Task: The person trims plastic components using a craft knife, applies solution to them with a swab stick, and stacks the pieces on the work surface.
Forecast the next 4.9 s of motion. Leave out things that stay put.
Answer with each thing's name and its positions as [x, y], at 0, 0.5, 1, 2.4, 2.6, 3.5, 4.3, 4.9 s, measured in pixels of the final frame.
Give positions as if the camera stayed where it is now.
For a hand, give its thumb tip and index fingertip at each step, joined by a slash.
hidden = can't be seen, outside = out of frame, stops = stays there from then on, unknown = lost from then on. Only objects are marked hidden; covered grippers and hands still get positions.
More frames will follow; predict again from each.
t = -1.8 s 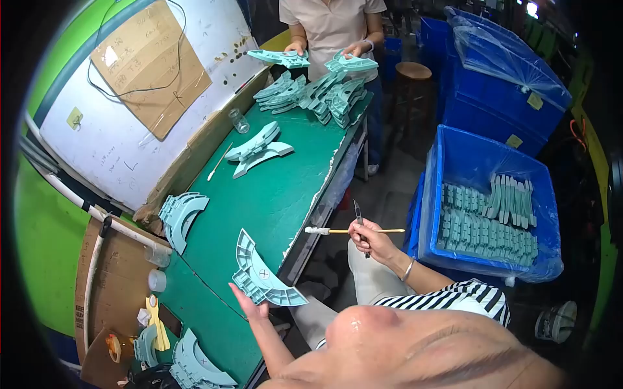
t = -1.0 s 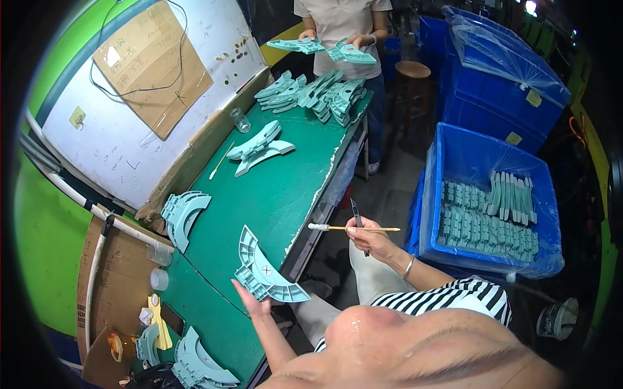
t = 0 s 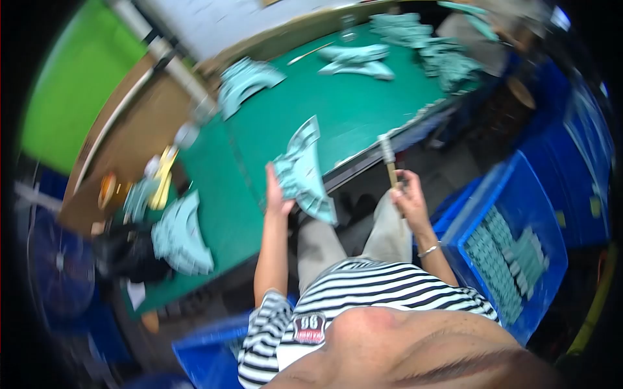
mint-green curved plastic component: [304, 175] [303, 179] [304, 181] [398, 145] [405, 150] [302, 162] [286, 167] [258, 191]
wooden swab stick with thick white tip: [392, 173] [392, 180] [392, 182] [425, 183] [431, 184] [406, 183] [402, 182] [389, 180]
slim metal craft knife: [402, 187] [403, 187] [402, 190] [434, 196] [438, 198] [416, 193] [413, 190] [401, 191]
left hand: [268, 165]/[292, 156] [258, 171]/[285, 161] [258, 174]/[287, 163] [402, 158]/[392, 139] [410, 164]/[401, 144] [259, 161]/[278, 147] [257, 163]/[278, 152] [259, 184]/[266, 173]
right hand: [396, 189]/[398, 173] [397, 189]/[392, 190] [397, 192]/[391, 195] [429, 197]/[421, 197] [434, 199]/[427, 198] [411, 193]/[404, 194] [407, 193]/[400, 194] [397, 193]/[389, 196]

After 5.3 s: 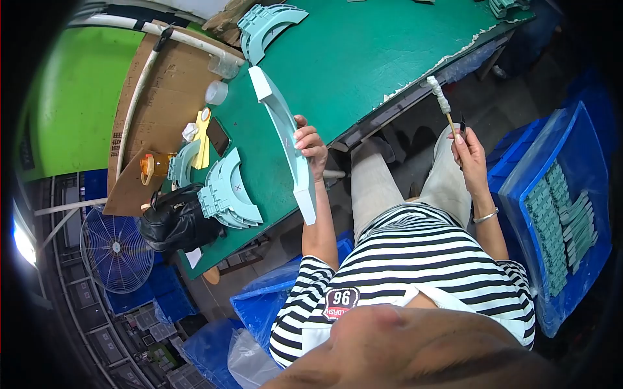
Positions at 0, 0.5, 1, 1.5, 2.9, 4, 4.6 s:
mint-green curved plastic component: [287, 141] [293, 130] [258, 168] [244, 188] stops
mint-green curved plastic component: outside outside outside outside outside [329, 119] [332, 130]
wooden swab stick with thick white tip: [448, 116] [453, 118] [435, 111] [442, 116] [467, 104] [429, 130] [419, 136]
slim metal craft knife: [462, 129] [467, 131] [452, 124] hidden [478, 116] [444, 143] [436, 148]
left hand: [292, 132]/[296, 117] [269, 136]/[283, 122] [226, 185]/[242, 164] [224, 179]/[228, 177] outside [277, 131]/[303, 112] [277, 143]/[302, 119]
right hand: [459, 135]/[450, 136] [459, 136]/[451, 135] [445, 129]/[437, 131] [449, 131]/[442, 133] [473, 116]/[467, 120] [439, 146]/[431, 146] [430, 153]/[425, 151]

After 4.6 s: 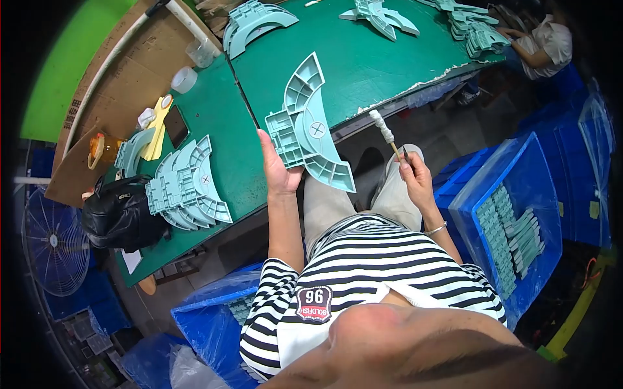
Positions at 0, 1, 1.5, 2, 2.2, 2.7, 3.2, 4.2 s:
mint-green curved plastic component: [310, 130] [303, 128] [297, 121] [299, 117] [311, 113] [302, 113] [307, 110] [299, 115]
wooden swab stick with thick white tip: [393, 146] [393, 146] [379, 155] [371, 160] [377, 157] [386, 145] [367, 165] [370, 158]
slim metal craft knife: [407, 159] [406, 159] [399, 167] hidden hidden hidden [385, 174] [388, 170]
left hand: [258, 132]/[285, 114] [255, 132]/[277, 115] [255, 128]/[272, 113] [262, 123]/[275, 112] [268, 115]/[279, 103] [262, 115]/[276, 104] [268, 114]/[288, 99] [253, 121]/[272, 104]
right hand: [402, 162]/[396, 161] [401, 163]/[396, 160] [394, 169]/[393, 166] [385, 172]/[385, 164] [389, 170]/[392, 165] [399, 161]/[401, 157] [376, 178]/[379, 180] [383, 176]/[385, 178]

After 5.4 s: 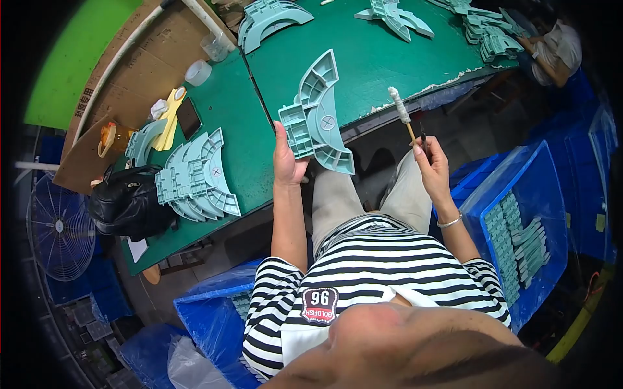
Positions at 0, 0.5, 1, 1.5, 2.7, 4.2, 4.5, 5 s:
mint-green curved plastic component: hidden [316, 125] [301, 136] [310, 130] [343, 134] [341, 135] [333, 136] [340, 135]
wooden swab stick with thick white tip: [410, 128] [403, 95] [387, 64] [393, 71] stops
slim metal craft knife: [424, 145] [403, 109] [387, 84] [392, 81] [372, 145] [375, 140] [377, 147] [403, 161]
right hand: [415, 147]/[414, 146] [410, 110]/[414, 111] [395, 75]/[397, 71] [390, 79]/[405, 66] [370, 142]/[379, 151] [374, 144]/[370, 151] [379, 146]/[372, 138] [395, 166]/[378, 152]

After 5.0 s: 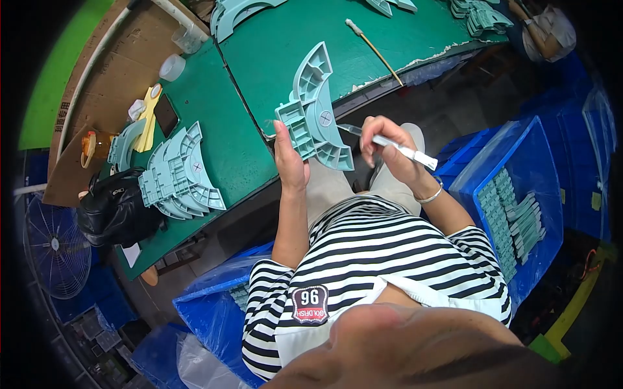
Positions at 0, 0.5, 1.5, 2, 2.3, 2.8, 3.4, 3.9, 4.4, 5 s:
mint-green curved plastic component: [318, 119] [322, 115] [324, 115] [330, 115] [329, 114] [336, 115] [335, 117] [328, 115] [329, 113] [319, 110]
slim metal craft knife: [387, 144] [371, 172] [366, 177] [362, 174] [359, 173] [366, 173] [371, 175] [373, 178] [364, 176] [362, 168]
left hand: [272, 124]/[292, 107] [278, 126]/[300, 111] [279, 125]/[304, 110] [289, 126]/[311, 112] [288, 127]/[312, 114] [306, 122]/[317, 109] [309, 121]/[322, 112] [297, 120]/[314, 111] [296, 117]/[318, 113] [271, 109]/[297, 97]
right hand: [378, 150]/[359, 135] [350, 167]/[346, 156] [350, 167]/[347, 156] [349, 167]/[352, 158] [348, 165]/[352, 159] [356, 167]/[360, 161] [360, 169]/[363, 163] [356, 169]/[358, 162] [352, 166]/[350, 158] [349, 156]/[342, 149]

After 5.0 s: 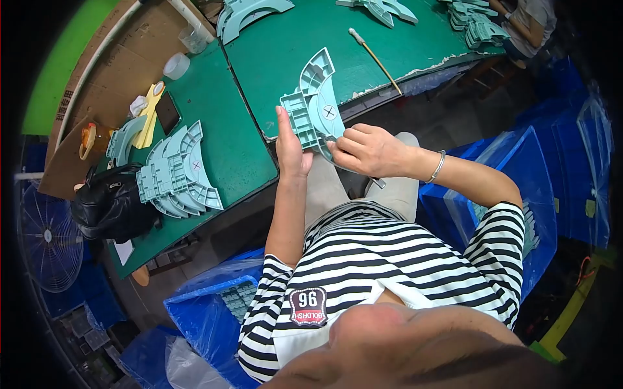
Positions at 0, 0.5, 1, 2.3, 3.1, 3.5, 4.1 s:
mint-green curved plastic component: [321, 113] [321, 109] [309, 111] [307, 117] [300, 124] [245, 161] [265, 145]
slim metal craft knife: [362, 169] [359, 168] [396, 137] [366, 148] [384, 138] [379, 141] [373, 141]
left hand: [276, 109]/[301, 99] [274, 107]/[299, 97] [262, 114]/[282, 97] [250, 123]/[281, 104] [256, 120]/[282, 103] [254, 144]/[253, 140] [253, 138]/[268, 129]
right hand: [350, 158]/[343, 151] [343, 155]/[339, 145] [377, 124]/[379, 112] [372, 143]/[364, 135] [386, 142]/[379, 131] [382, 145]/[373, 140] [375, 143]/[372, 144]

